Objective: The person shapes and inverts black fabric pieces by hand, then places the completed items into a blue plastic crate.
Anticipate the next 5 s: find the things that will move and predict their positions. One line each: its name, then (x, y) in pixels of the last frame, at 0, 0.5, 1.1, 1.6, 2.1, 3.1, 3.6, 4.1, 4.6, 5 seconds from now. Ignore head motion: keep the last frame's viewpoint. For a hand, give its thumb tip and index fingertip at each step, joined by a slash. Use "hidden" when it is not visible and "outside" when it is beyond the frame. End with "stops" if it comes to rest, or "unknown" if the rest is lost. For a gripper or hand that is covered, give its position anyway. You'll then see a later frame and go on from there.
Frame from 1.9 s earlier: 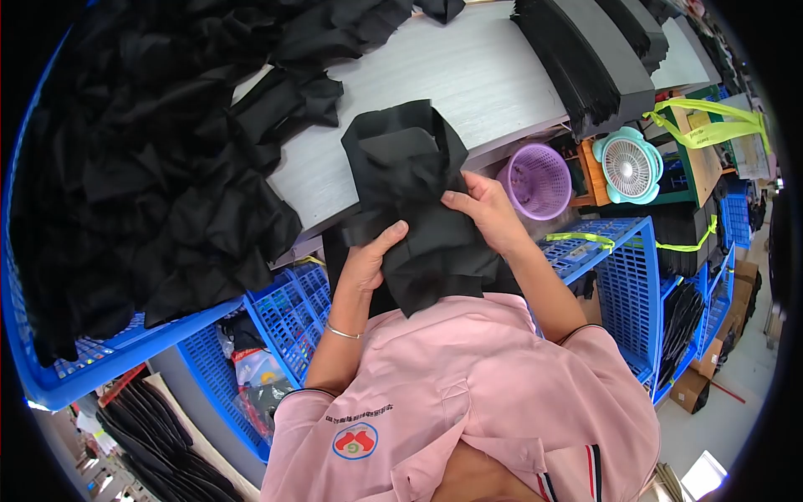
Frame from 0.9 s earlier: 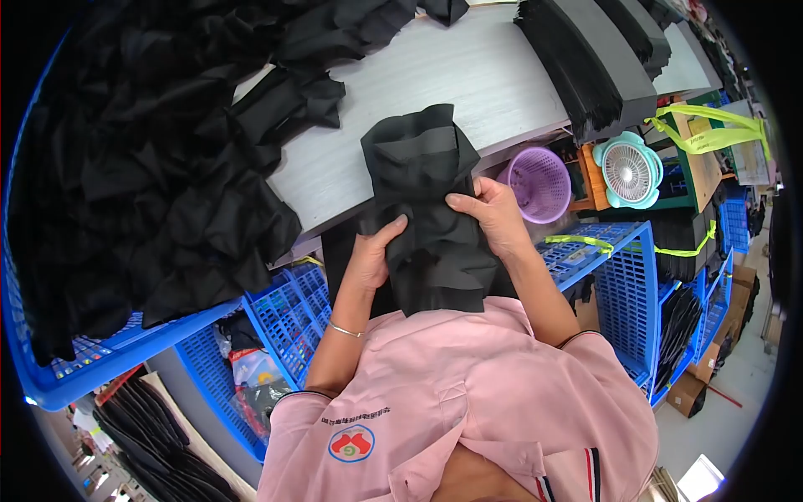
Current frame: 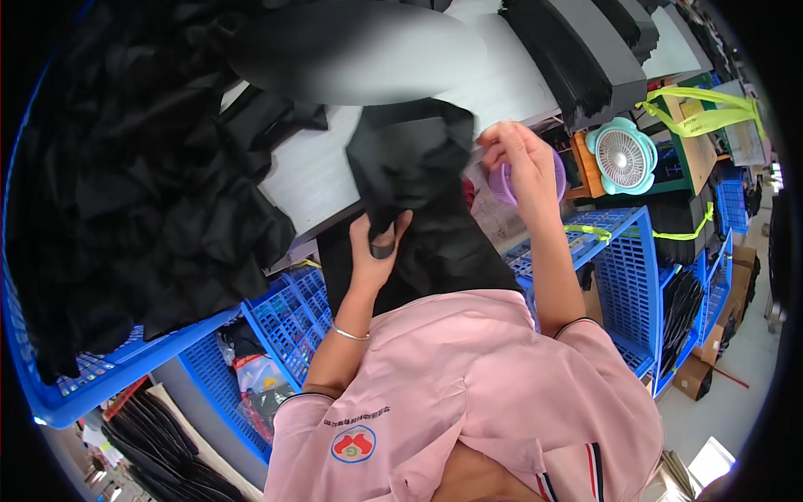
black fabric piece with strap loop: (414, 188) (424, 210) (419, 212) (419, 211) (423, 205) (407, 158) (408, 175) (408, 173) (433, 155) (435, 155)
left hand: (406, 216)/(399, 212) (414, 232)/(409, 208) (381, 203)/(395, 192) (390, 202)/(402, 193) (405, 209)/(403, 194) (369, 159)/(360, 135) (417, 171)/(417, 125) (430, 174)/(436, 132) (446, 143)/(451, 103) (440, 133)/(445, 101)
right hand: (490, 142)/(487, 154) (448, 198)/(432, 191) (452, 201)/(441, 205) (440, 203)/(437, 194) (436, 195)/(432, 182) (431, 146)/(458, 157) (434, 156)/(433, 166) (459, 151)/(466, 163) (484, 160)/(485, 143) (510, 199)/(516, 185)

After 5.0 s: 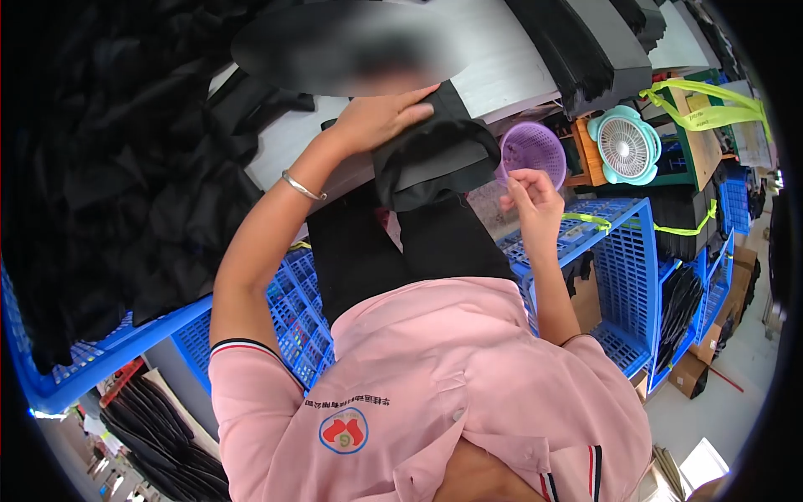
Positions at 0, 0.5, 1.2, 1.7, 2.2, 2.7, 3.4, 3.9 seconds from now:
black fabric piece with strap loop: (424, 136) (417, 137) (409, 154) (426, 152) (422, 160) (434, 150) (605, 275) (582, 323)
left hand: (428, 113)/(435, 81) (403, 185)/(376, 152) (362, 185)/(382, 180) (392, 184)/(401, 175) (406, 197)/(401, 186) (390, 205)/(377, 180) outside outside
right hand: (503, 183)/(510, 168) (453, 158)/(471, 128) (455, 202)/(456, 196) (501, 159)/(463, 166) (446, 175)/(441, 164) (457, 154)/(453, 148) (617, 287)/(617, 281) (589, 331)/(590, 331)

